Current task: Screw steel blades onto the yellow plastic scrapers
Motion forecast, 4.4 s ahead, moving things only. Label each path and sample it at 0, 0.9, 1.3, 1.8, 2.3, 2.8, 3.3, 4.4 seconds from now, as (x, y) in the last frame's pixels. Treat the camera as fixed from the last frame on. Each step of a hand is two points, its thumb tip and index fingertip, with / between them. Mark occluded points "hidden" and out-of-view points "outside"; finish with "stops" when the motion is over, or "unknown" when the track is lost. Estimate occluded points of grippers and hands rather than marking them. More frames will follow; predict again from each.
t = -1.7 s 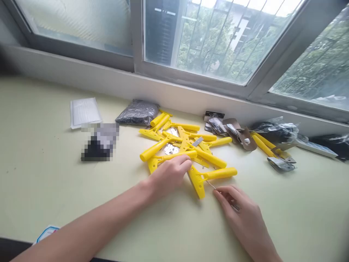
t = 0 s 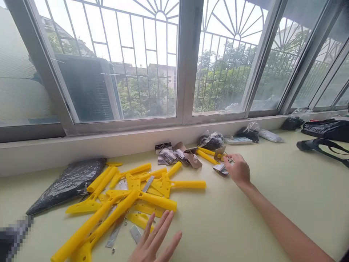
small metal screwdriver: (230, 160) (210, 180) (194, 196) (189, 219) (191, 219) (193, 218) hidden (209, 171)
yellow plastic scraper with blade: (214, 162) (194, 197) (185, 215) (179, 219) (173, 210) (166, 224) (163, 223) (156, 226)
folded cardboard packaging card: (221, 169) (187, 214) (174, 230) (169, 232) (165, 219) (172, 210) (182, 194) (198, 158)
left hand: (170, 259)/(182, 231) (189, 245)/(190, 230) (170, 227)/(172, 211) (161, 220)/(172, 203) (154, 207)/(163, 192) (163, 210)/(165, 194) (165, 209)/(162, 195) (165, 211)/(162, 202)
right hand: (223, 159)/(226, 158) (191, 185)/(196, 193) (182, 198)/(193, 214) (171, 236)/(173, 210) (177, 217)/(182, 215) (175, 228)/(180, 203) (184, 203)/(188, 189) (208, 169)/(203, 166)

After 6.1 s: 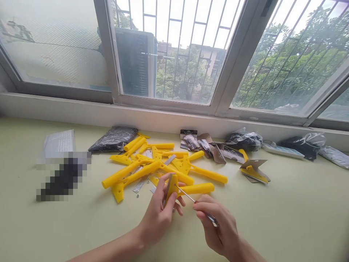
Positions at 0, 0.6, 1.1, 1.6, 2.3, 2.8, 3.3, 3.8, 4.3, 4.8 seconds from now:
small metal screwdriver: (200, 206) (199, 205) (199, 192) (195, 194) (190, 191) (180, 180) (181, 181) (184, 184) (181, 184) (180, 187)
yellow plastic scraper with blade: (178, 190) (178, 190) (176, 189) (175, 187) (169, 178) (161, 168) (165, 170) (167, 173) stops
left hand: (180, 191)/(176, 176) (180, 190)/(176, 176) (177, 190)/(173, 175) (175, 189)/(172, 175) (169, 183)/(166, 169) (162, 173)/(159, 160) (166, 176)/(164, 163) (169, 179)/(169, 166) (169, 182)/(173, 169) (169, 183)/(173, 169)
right hand: (200, 214)/(194, 211) (200, 215)/(194, 213) (207, 195)/(209, 205) (203, 201)/(195, 199) (193, 201)/(192, 196) (176, 180)/(178, 185) (179, 181)/(181, 188) (183, 182)/(185, 189) (182, 187)/(185, 191) (181, 188)/(182, 192)

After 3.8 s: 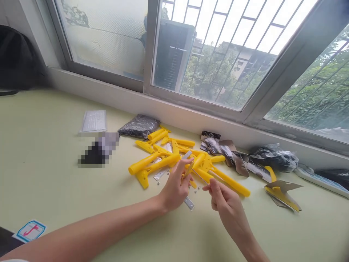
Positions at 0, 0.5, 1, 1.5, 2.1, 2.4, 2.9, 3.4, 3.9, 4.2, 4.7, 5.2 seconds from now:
left hand: (192, 175)/(193, 163) (192, 179)/(198, 167) (192, 179)/(198, 167) (192, 181)/(199, 169) (193, 180)/(200, 169) (193, 179)/(200, 168) (192, 176)/(197, 164) (191, 176)/(197, 163) (190, 175)/(196, 162) (191, 175)/(197, 163) (190, 176)/(197, 165) (191, 178)/(191, 170)
right hand: (208, 182)/(206, 190) (206, 187)/(206, 191) (204, 187)/(201, 191) (207, 186)/(204, 187) (210, 185)/(209, 188) (206, 189)/(209, 196) (205, 190)/(202, 193) (207, 190)/(201, 194) stops

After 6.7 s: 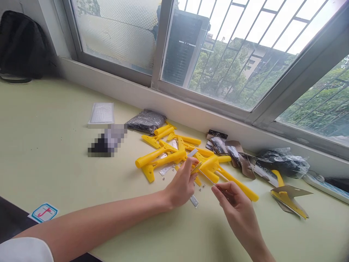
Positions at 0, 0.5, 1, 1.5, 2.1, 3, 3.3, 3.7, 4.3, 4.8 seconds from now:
small metal screwdriver: (214, 186) (216, 187) (212, 188) (213, 185) (213, 187) (208, 185) (217, 180) (214, 183) (211, 194) (211, 192)
yellow plastic scraper with blade: (200, 167) (199, 167) (200, 167) (200, 167) (200, 167) (199, 166) (195, 157) (196, 163) (188, 157) (195, 164)
left hand: (196, 175)/(199, 167) (197, 175)/(199, 171) (197, 175)/(198, 170) (197, 176)/(200, 172) (196, 175)/(199, 170) (195, 171)/(198, 168) (188, 165)/(195, 168) (187, 169)/(195, 169) (187, 153)/(186, 153) (197, 160)/(198, 158)
right hand: (214, 188)/(216, 192) (213, 189)/(216, 189) (211, 189)/(210, 189) (211, 189)/(211, 191) (211, 188)/(214, 191) (210, 189)/(207, 187) (218, 185)/(216, 188) (214, 185)/(211, 187) (215, 203)/(210, 197) (215, 200)/(208, 193)

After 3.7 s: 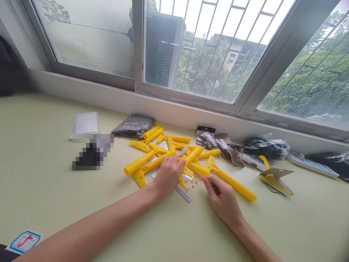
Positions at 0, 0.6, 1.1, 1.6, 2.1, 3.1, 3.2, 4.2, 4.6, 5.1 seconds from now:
small metal screwdriver: (204, 178) (201, 190) (201, 188) (200, 189) (199, 191) (197, 190) stops
yellow plastic scraper with blade: (185, 162) (176, 158) (183, 163) (185, 161) (188, 163) (190, 165) (189, 164) stops
left hand: (177, 169)/(185, 168) (174, 153)/(174, 153) (183, 160)/(185, 157) (186, 167)/(189, 163) (187, 170)/(191, 166) (188, 173)/(193, 167) (188, 173)/(193, 167) (186, 168)/(190, 164) (185, 166)/(189, 165) (187, 168)/(192, 164)
right hand: (204, 181)/(202, 183) (205, 198)/(199, 193) (204, 196)/(198, 190) (203, 192)/(203, 201) (202, 187)/(199, 205) (200, 198)/(197, 203) (202, 197)/(194, 193) (198, 191)/(198, 200) (202, 188)/(198, 197) (199, 191)/(197, 200)

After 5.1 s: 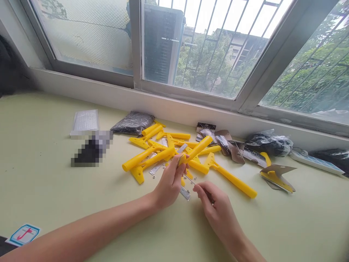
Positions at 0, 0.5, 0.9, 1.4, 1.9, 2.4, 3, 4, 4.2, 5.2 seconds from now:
yellow plastic scraper with blade: (185, 159) (184, 158) (182, 156) (182, 156) (182, 156) (183, 156) (185, 157) (178, 156) (180, 157) (188, 160)
left hand: (185, 164)/(190, 160) (184, 161)/(187, 159) (183, 160)/(185, 162) (183, 160)/(185, 162) (182, 160)/(185, 161) (183, 161)/(186, 160) (184, 162)/(188, 159) (178, 155)/(181, 153) (179, 157)/(182, 155) (189, 166)/(193, 163)
right hand: (197, 187)/(195, 196) (201, 183)/(195, 181) (197, 185)/(194, 181) (196, 187)/(195, 184) (199, 185)/(198, 186) (198, 185)/(198, 189) (196, 186)/(197, 187) (199, 187)/(194, 185) (198, 187)/(193, 185) (198, 186)/(195, 195)

